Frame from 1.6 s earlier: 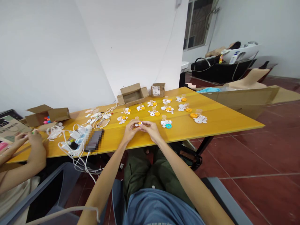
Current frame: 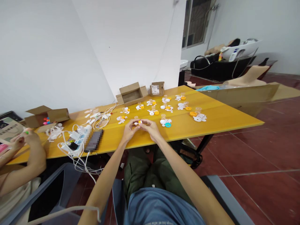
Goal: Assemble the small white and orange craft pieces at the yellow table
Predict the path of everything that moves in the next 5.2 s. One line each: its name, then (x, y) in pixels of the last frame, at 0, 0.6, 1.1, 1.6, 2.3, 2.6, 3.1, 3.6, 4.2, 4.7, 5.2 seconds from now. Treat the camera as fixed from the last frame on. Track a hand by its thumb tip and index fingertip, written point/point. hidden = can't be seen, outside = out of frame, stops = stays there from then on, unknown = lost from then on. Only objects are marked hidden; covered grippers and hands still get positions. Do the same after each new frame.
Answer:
orange plastic disc: (139, 122) (140, 123) (140, 123) (140, 124) (141, 127) (141, 126) (141, 127) (142, 127) (143, 128) (141, 126) (140, 126)
left hand: (141, 126)/(140, 121) (141, 126)/(141, 122) (142, 125)/(141, 122) (142, 125)/(141, 122) (143, 130)/(142, 124) (143, 130)/(141, 123) (143, 130)/(142, 124) (142, 131)/(142, 127) (145, 131)/(143, 124) (141, 130)/(142, 122) (140, 130)/(141, 121)
right hand: (138, 124)/(138, 121) (138, 124)/(138, 123) (139, 122)/(138, 124) (138, 123)/(137, 124) (142, 131)/(137, 128) (141, 131)/(138, 129) (142, 131)/(138, 128) (139, 127)/(136, 128) (144, 123)/(142, 123) (138, 128)/(137, 126) (139, 128)/(138, 125)

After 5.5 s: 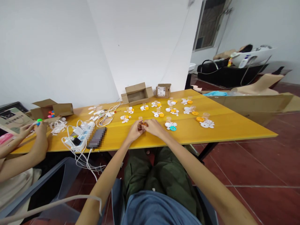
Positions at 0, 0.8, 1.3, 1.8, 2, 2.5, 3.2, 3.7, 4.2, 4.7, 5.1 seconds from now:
left hand: (145, 130)/(144, 122) (146, 131)/(145, 123) (148, 131)/(147, 125) (149, 132)/(148, 125) stops
right hand: (142, 126)/(142, 127) (149, 125)/(146, 125) (149, 132)/(144, 132) (149, 130)/(146, 131) (149, 130)/(147, 131) (149, 130)/(147, 132) (148, 128)/(147, 130) (147, 129)/(145, 131) stops

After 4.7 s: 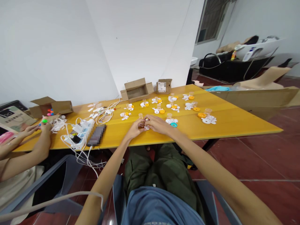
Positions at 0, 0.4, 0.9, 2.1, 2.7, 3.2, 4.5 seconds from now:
orange plastic disc: hidden hidden (154, 124) (147, 123) (147, 126) (147, 126) (148, 123)
right hand: (147, 127)/(145, 129) (148, 125)/(144, 127) (156, 126)/(154, 125) (147, 123)/(147, 126) (148, 126)/(146, 128) (149, 126)/(144, 128) (147, 123)/(146, 126)

